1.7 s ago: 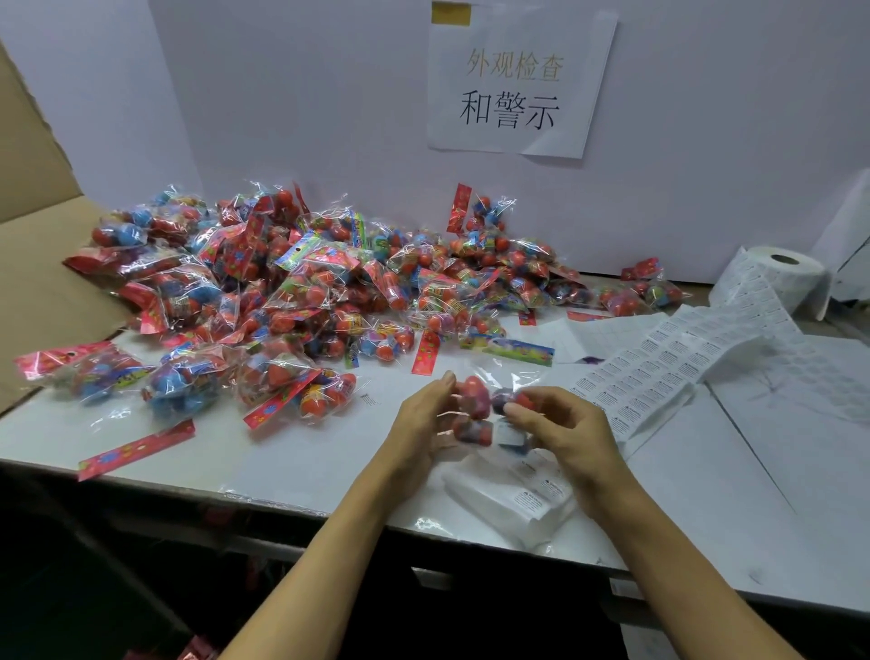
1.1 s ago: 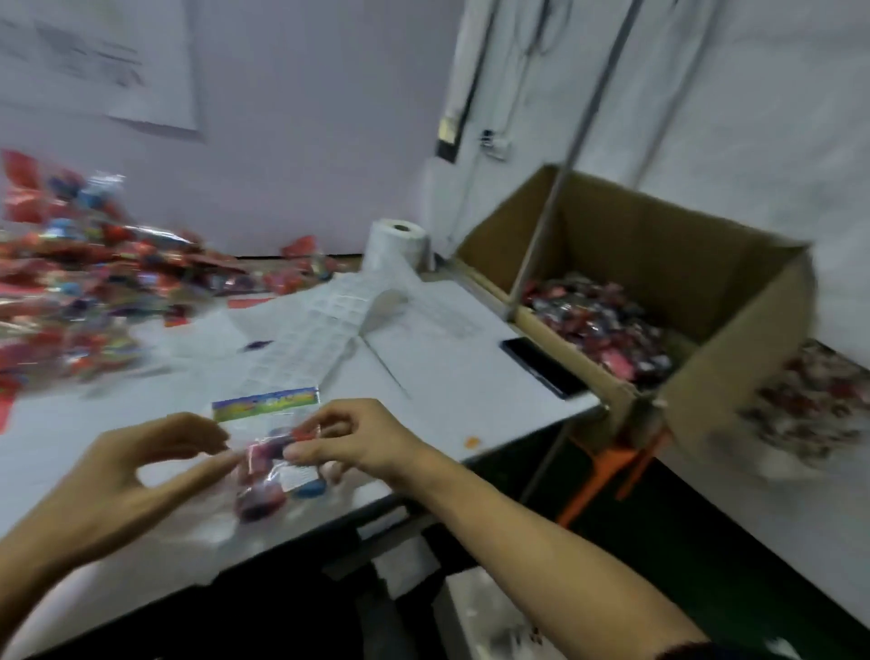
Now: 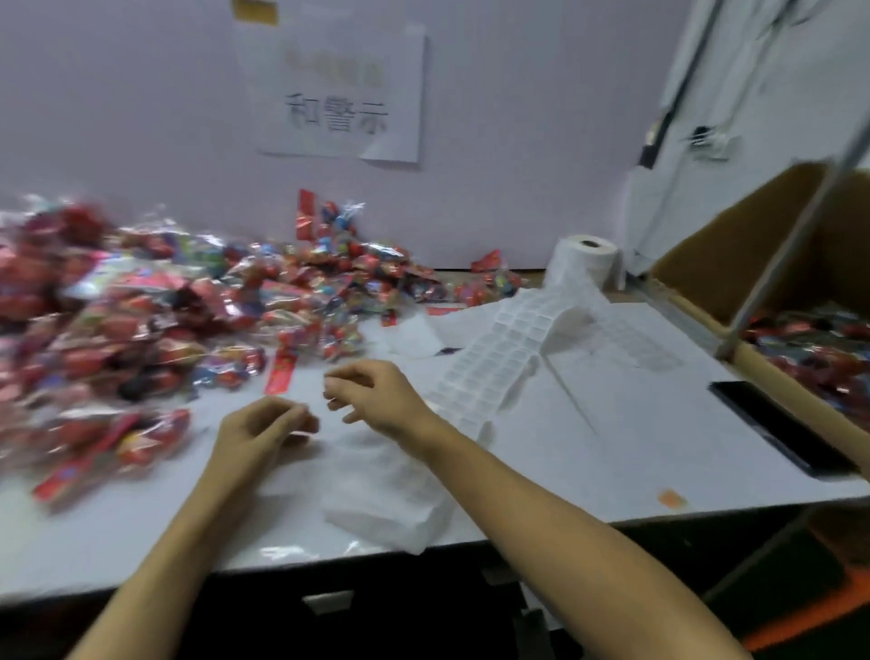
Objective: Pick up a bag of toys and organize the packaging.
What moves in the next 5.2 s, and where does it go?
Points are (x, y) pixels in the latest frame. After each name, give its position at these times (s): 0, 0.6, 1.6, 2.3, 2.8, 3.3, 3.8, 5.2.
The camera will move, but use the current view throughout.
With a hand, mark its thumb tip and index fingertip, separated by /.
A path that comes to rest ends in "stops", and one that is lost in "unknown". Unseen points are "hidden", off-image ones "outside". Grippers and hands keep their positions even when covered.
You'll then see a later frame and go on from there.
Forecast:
toy bag with red header: (133, 442) (133, 442) (304, 400) (311, 418) (327, 416) (316, 404) (315, 406) (325, 389)
left hand: (302, 414)/(310, 423) (260, 423)/(245, 408) (320, 441)/(314, 403) (311, 396)/(308, 400) (319, 396)/(323, 404) (302, 392)/(312, 394) (304, 388)/(306, 394) (301, 397)/(296, 382)
right hand: (330, 383)/(327, 384) (325, 407)/(314, 410) (307, 393)/(304, 401) (311, 398)/(310, 406) (335, 397)/(329, 407) (342, 396)/(333, 391) (342, 397)/(345, 384) (349, 377)/(333, 379)

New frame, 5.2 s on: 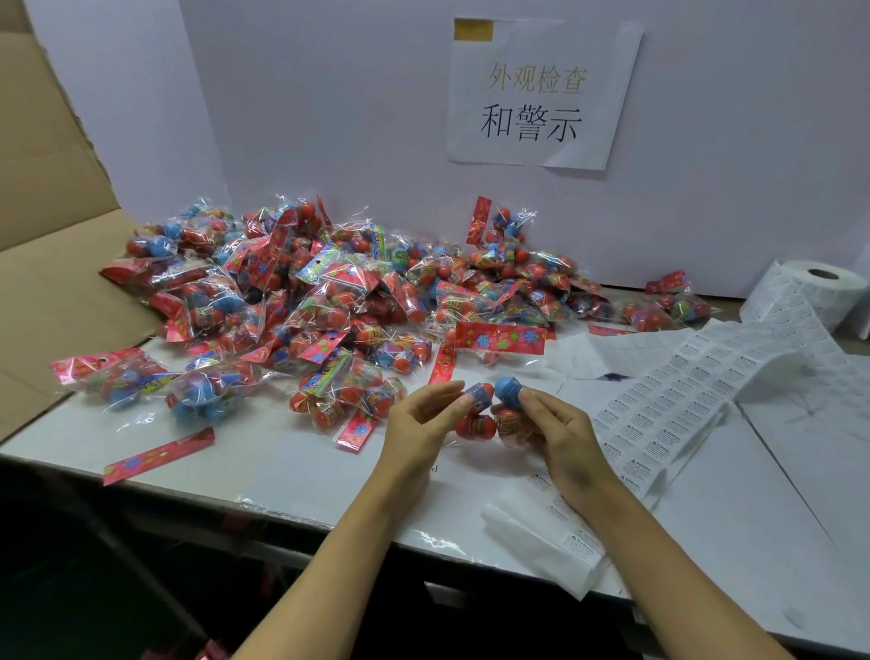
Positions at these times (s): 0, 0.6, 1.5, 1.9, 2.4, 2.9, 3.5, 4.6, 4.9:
toy bag with red header: (495, 395) (495, 395) (492, 396) (494, 385) (488, 377) (499, 368) (498, 362) (494, 400) (490, 408)
left hand: (470, 397)/(464, 382) (471, 395)/(467, 380) (467, 389)/(468, 386) (495, 424)/(487, 406) (492, 419)/(486, 395) (480, 411)/(488, 395) (471, 411)/(485, 384) (483, 397)/(486, 395) (478, 401)/(485, 405)
right hand: (518, 388)/(499, 386) (522, 389)/(500, 384) (515, 399)/(498, 389) (519, 392)/(501, 386) (488, 418)/(487, 433) (503, 403)/(493, 429) (525, 384)/(499, 410) (507, 395)/(489, 401) (508, 393)/(490, 401)

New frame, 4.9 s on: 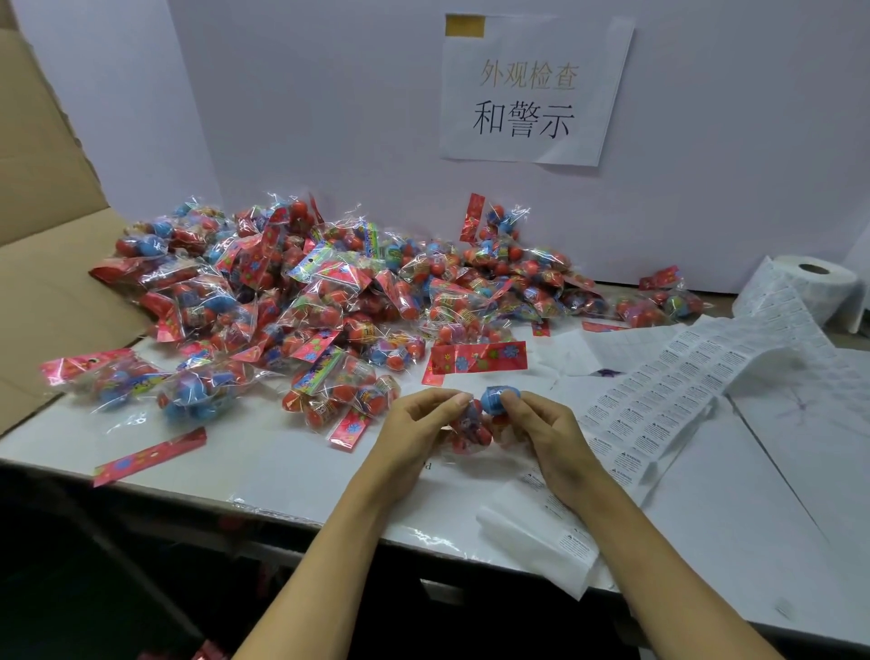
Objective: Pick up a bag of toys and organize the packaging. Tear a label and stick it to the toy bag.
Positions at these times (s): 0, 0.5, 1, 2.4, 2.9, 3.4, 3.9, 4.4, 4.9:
toy bag with red header: (480, 404) (479, 426) (484, 419) (412, 380) stops
long white strip of labels: (658, 396) (658, 396) (658, 396) (624, 382) (594, 368) (600, 369) (598, 371) (601, 369) (627, 374)
small white label: hidden hidden hidden hidden hidden hidden hidden (520, 439) (516, 414)
left hand: (470, 398)/(478, 402) (470, 402)/(478, 417) (482, 409)/(471, 385) (505, 476)/(491, 455) (486, 417)/(458, 403) (486, 425)/(474, 387) (491, 443)/(485, 395) (492, 451)/(494, 398) (471, 403)/(495, 419)
right hand: (500, 390)/(482, 397) (500, 406)/(490, 409) (507, 401)/(495, 407) (587, 356)/(575, 334) (510, 441)/(509, 415) (513, 446)/(518, 439) (497, 455)/(506, 449) (515, 447)/(519, 462) (524, 410)/(525, 421)

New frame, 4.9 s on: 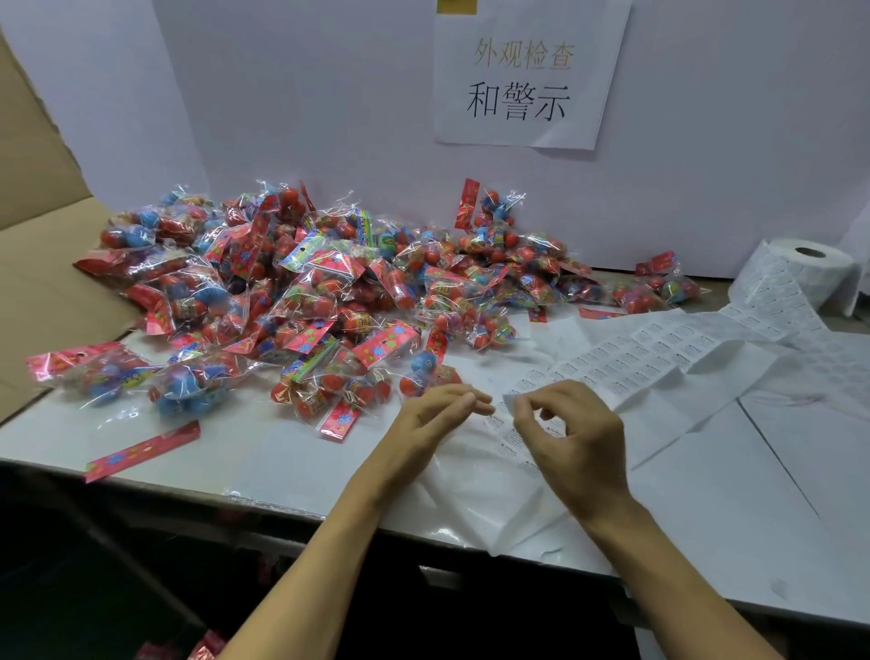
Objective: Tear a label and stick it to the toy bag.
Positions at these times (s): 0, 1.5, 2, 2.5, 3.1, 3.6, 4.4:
toy bag with red header: (411, 367) (477, 377) (480, 404) (479, 389) (446, 367) (452, 372) (453, 372)
small white label: (514, 403) (565, 336) (551, 340) (560, 340) (481, 397) (498, 377) (484, 402)
left hand: (469, 392)/(493, 408) (460, 386)/(436, 353) (473, 401)/(469, 391) (484, 423)/(464, 362) (480, 398)/(477, 398) (478, 410)/(444, 334) (476, 406)/(463, 369)
right hand: (522, 398)/(523, 409) (487, 394)/(556, 329) (490, 386)/(543, 337) (506, 364)/(550, 337) (492, 405)/(481, 393) (502, 388)/(508, 371) (490, 404)/(512, 383)

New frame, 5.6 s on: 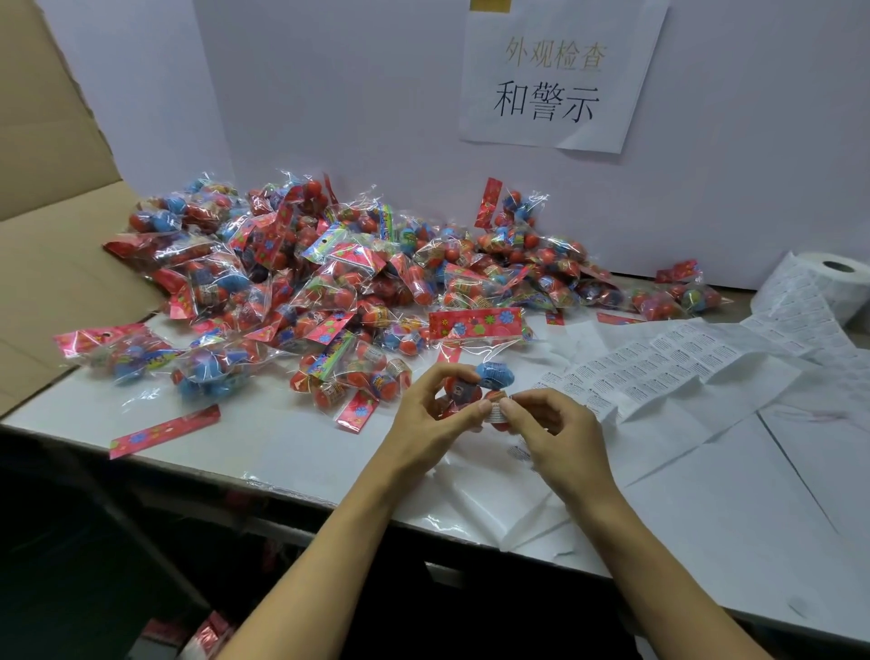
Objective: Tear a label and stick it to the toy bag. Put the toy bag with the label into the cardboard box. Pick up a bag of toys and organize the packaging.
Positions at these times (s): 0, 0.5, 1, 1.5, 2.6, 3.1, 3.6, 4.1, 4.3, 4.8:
toy bag with red header: (476, 374) (475, 374) (474, 373) (477, 375) (701, 512) hidden hidden hidden hidden hidden
small white label: (499, 411) (498, 408) (497, 406) (494, 412) (767, 567) hidden hidden hidden hidden hidden
toy bag with blue-green header: (368, 372) (368, 372) (368, 372) (368, 372) (368, 372) (368, 372) (368, 372) (368, 372) (368, 370) (418, 377)
left hand: (492, 401)/(481, 377) (489, 396)/(476, 374) (489, 397)/(477, 373) (484, 421)/(480, 378) unknown
right hand: (504, 402)/(505, 403) (518, 400)/(506, 401) (504, 411)/(499, 398) (509, 396)/(501, 404) (757, 520)/(753, 505) (828, 453)/(824, 457) (499, 391)/(517, 402) (525, 417)/(529, 431) (531, 419)/(531, 431) (519, 423)/(524, 444)

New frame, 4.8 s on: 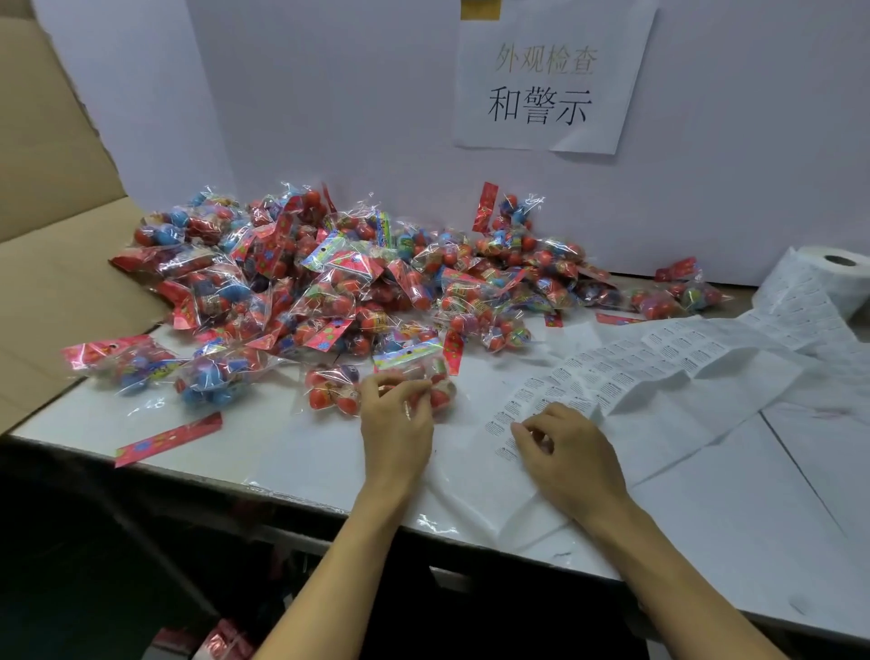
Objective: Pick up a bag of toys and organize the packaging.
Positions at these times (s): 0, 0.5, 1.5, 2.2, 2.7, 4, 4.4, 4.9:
toy bag with blue-green header: (415, 381) (497, 381) (497, 430) (493, 430) (503, 428) (499, 377) (508, 384) (509, 385)
left hand: (425, 388)/(432, 380) (478, 408)/(484, 395) (492, 403)/(483, 397) (485, 403)/(488, 416) (497, 401)/(500, 405) (494, 402)/(480, 374) (495, 406)/(495, 373) (483, 412)/(490, 367)
right hand: (517, 425)/(522, 445) (516, 380)/(516, 373) (508, 398)/(499, 421) (510, 405)/(500, 413) (522, 403)/(508, 406) (514, 407)/(517, 397) (531, 412)/(527, 379) (541, 409)/(520, 383)

